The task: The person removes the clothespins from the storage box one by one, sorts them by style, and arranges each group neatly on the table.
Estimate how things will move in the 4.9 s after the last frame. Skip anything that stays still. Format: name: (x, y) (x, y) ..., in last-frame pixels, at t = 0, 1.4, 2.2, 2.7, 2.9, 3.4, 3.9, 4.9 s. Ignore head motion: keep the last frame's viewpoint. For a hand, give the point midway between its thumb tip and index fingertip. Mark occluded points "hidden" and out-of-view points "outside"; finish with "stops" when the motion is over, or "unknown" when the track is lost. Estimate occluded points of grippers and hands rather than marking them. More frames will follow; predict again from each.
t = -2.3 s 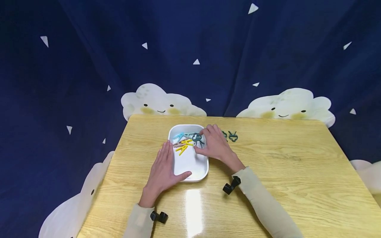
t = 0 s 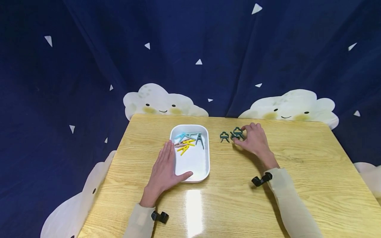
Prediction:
dark green flower-shaped clip: (237, 133) (245, 137) stops
right hand: (240, 135) (248, 138) (247, 139) (248, 139) (248, 139) (239, 139) (216, 144) (194, 143)

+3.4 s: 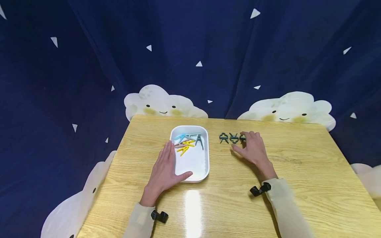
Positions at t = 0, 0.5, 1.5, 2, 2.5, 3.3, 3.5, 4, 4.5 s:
right hand: (238, 139) (215, 144) (194, 144) (195, 139) (194, 142) (195, 145) (196, 145) (195, 142) (196, 142)

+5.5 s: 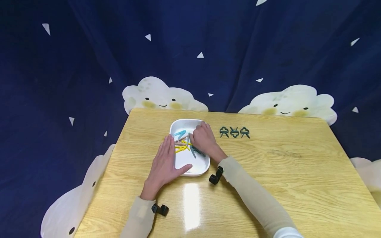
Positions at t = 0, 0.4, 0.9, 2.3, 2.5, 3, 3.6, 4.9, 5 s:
pale teal clothespin: (191, 147) (192, 143) (192, 142) (189, 152) (188, 153) (188, 153) (188, 152) (214, 141) (217, 142)
right hand: (196, 137) (192, 142) (193, 143) (191, 154) (188, 155) (188, 155) (188, 154) (214, 144) (216, 144)

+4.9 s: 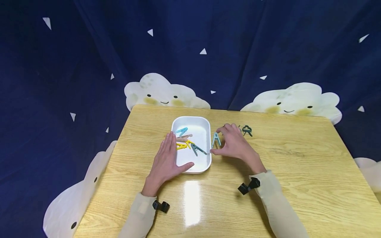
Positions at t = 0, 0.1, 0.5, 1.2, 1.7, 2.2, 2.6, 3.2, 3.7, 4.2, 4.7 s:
pale teal clothespin: (216, 139) (218, 140) (223, 141) stops
right hand: (215, 142) (217, 142) (222, 142) (226, 144) (227, 143) (220, 140) (211, 141) (187, 144) (188, 144) (192, 144) (191, 140)

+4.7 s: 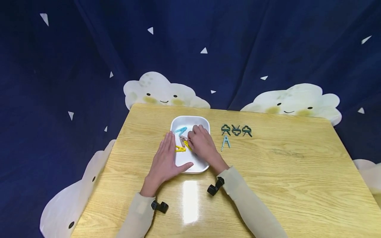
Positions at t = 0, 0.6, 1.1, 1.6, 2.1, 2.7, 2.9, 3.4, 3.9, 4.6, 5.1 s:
right hand: (191, 140) (184, 147) (187, 147) (190, 142) (183, 144) (189, 145) (190, 143) (187, 138) (188, 141) (185, 147) (184, 148)

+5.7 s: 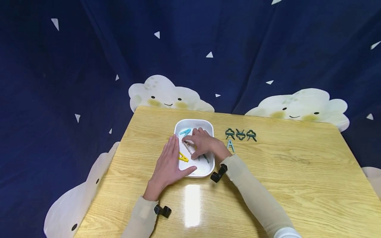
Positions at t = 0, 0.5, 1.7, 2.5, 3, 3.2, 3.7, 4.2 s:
pale pink clothespin: (189, 146) (188, 145) (187, 147) (189, 145) (193, 140) (197, 138) (207, 137) (222, 136)
right hand: (188, 149) (187, 149) (196, 149) (198, 146) (202, 142) (205, 143) (215, 143) (231, 142)

